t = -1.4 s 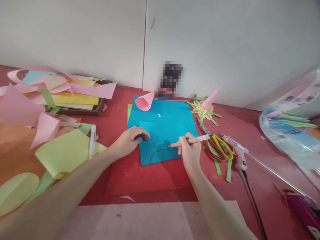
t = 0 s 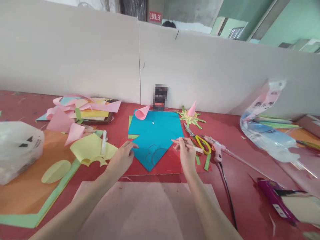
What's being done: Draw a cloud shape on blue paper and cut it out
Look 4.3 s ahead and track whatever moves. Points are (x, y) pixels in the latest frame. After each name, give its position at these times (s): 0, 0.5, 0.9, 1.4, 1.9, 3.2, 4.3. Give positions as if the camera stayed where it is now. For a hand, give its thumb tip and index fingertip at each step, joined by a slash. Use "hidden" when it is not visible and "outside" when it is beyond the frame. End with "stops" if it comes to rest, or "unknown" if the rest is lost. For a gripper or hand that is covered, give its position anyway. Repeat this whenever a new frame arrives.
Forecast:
pink marker pen: (187, 146) (167, 146) stops
left hand: (133, 151)/(139, 148) (137, 143)/(143, 143) stops
right hand: (181, 138)/(180, 141) (163, 138)/(164, 146) (162, 139)/(164, 146) stops

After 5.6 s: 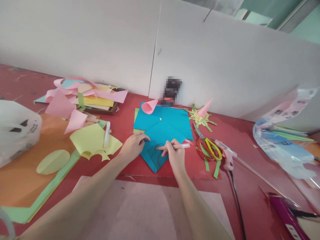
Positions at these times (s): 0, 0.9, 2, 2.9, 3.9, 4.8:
pink marker pen: (174, 147) (174, 147) (191, 144) (186, 145) (183, 143) (192, 146)
left hand: (142, 141)/(150, 142) (141, 141)/(150, 142) (148, 140)/(150, 133) (146, 137)/(149, 135) (143, 139)/(147, 137) (143, 138)/(148, 134)
right hand: (167, 141)/(170, 148) (168, 144)/(170, 150) (184, 136)/(185, 144) (182, 136)/(180, 146) (183, 134)/(173, 145) (190, 136)/(184, 141)

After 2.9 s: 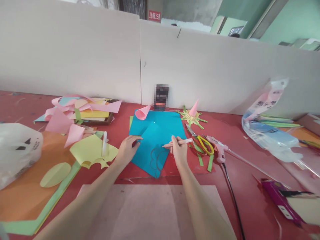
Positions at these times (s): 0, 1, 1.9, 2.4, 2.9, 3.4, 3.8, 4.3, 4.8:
pink marker pen: (178, 143) (175, 142) (182, 143) (180, 142) (180, 143) (182, 143) (184, 144) (176, 145) (175, 145)
right hand: (173, 136)/(172, 145) (173, 134)/(166, 145) (180, 135)/(175, 140) (178, 135)/(173, 141) (178, 135)/(173, 141) (181, 135)/(175, 141) (181, 136)/(176, 143) (168, 138)/(172, 147) (168, 139)/(171, 147)

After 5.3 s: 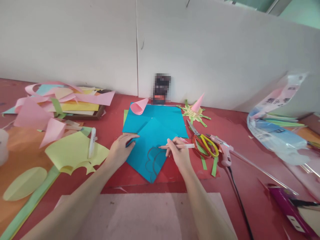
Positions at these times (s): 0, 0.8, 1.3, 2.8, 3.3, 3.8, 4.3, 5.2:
pink marker pen: (177, 147) (176, 147) (176, 147) (178, 146) (177, 147) (177, 146) (179, 146) (186, 144)
blue paper with cloud drawing: (150, 147) (150, 148) (149, 148) (149, 148) (149, 148) (150, 148) (150, 148) (154, 158)
left hand: (135, 141)/(139, 137) (135, 141)/(139, 137) (135, 142)/(139, 137) (134, 141)/(139, 137) (134, 141)/(139, 137) (135, 141)/(139, 138) (134, 141)/(139, 137) (140, 144)/(142, 152)
right hand: (168, 139)/(172, 149) (168, 139)/(172, 149) (168, 140)/(172, 149) (170, 139)/(173, 148) (169, 140)/(172, 149) (170, 139)/(173, 149) (172, 138)/(175, 148) (181, 135)/(179, 138)

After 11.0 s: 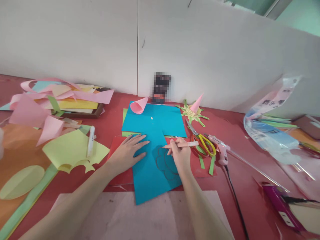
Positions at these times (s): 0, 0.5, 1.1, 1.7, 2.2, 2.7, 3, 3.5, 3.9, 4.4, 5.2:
pink marker pen: (181, 145) (177, 146) (178, 145) (181, 145) (183, 145) (183, 145) (182, 145) (186, 144) (190, 143) (183, 145) (175, 148)
blue paper with cloud drawing: hidden (155, 164) (155, 164) (155, 163) (155, 163) (155, 163) (155, 163) (154, 163) (153, 163) (147, 166) (147, 166)

